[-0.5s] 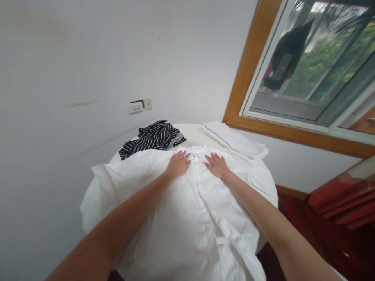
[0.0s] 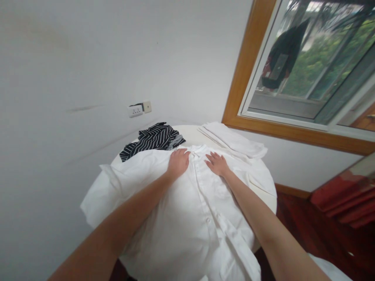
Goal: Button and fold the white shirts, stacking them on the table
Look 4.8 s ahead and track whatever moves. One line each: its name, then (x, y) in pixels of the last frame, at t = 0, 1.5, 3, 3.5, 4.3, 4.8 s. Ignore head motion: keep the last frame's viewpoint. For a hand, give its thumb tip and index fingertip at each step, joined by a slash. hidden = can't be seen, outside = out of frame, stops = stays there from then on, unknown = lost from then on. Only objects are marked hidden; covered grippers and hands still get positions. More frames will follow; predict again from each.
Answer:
white short-sleeved button-up shirt: (193, 203) (194, 203) (193, 210) stops
right hand: (206, 161)/(207, 155) (203, 155)/(201, 157) (200, 157)/(198, 154) (197, 156)/(197, 155) stops

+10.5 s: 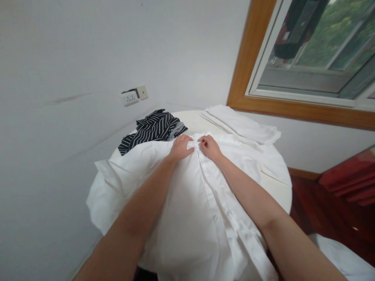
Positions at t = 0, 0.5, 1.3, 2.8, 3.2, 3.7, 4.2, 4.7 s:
white short-sleeved button-up shirt: (197, 201) (198, 200) (198, 200) (199, 179) (200, 189) (202, 192) (199, 187) (199, 189)
left hand: (192, 148)/(193, 141) (187, 139)/(187, 139) (191, 143)/(192, 136) (185, 115)/(182, 114) (190, 133)/(193, 132) (195, 146)/(198, 141) stops
right hand: (202, 144)/(199, 141) (200, 147)/(195, 146) (205, 145)/(199, 144) (218, 112)/(220, 111) (210, 131)/(208, 129) (199, 146)/(203, 145) (200, 144)/(200, 147) (202, 149)/(200, 149)

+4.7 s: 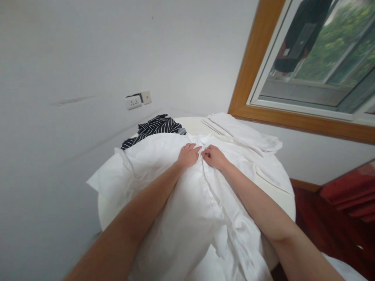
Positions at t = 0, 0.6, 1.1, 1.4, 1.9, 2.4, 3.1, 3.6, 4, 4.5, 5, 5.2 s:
left hand: (197, 153)/(201, 147) (202, 153)/(201, 147) (200, 152)/(200, 148) (197, 154)/(201, 154) (202, 156)/(202, 155) (201, 155)/(200, 157) (200, 154)/(200, 156) (200, 152)/(199, 157) stops
right hand: (203, 156)/(201, 156) (207, 168)/(204, 157) (202, 157)/(204, 157) (205, 156)/(205, 159) (207, 151)/(206, 152) (206, 155)/(205, 157) (204, 155)/(203, 155) (205, 155)/(202, 156) (206, 155)/(202, 156) (203, 152)/(203, 155) stops

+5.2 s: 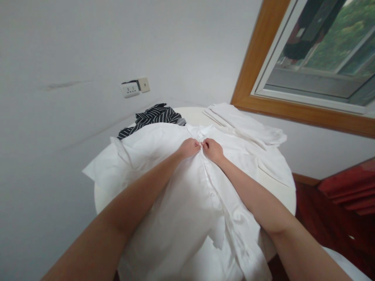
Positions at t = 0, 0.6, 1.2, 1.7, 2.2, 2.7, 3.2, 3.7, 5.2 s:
white short-sleeved button-up shirt: (199, 191) (200, 189) (198, 181) stops
left hand: (199, 146)/(199, 151) (196, 145)/(197, 139) (194, 138)/(197, 134) (195, 139)/(199, 139) (194, 138)/(199, 137) (198, 132)/(195, 132) (198, 134)/(200, 133) (199, 136)/(199, 134) (196, 152)/(201, 152)
right hand: (203, 143)/(203, 146) (210, 148)/(211, 142) (205, 144)/(207, 137) (206, 144)/(205, 136) (202, 146)/(200, 139) (201, 146)/(200, 139) (202, 146)/(201, 139) (202, 145)/(202, 139) (206, 156)/(206, 155)

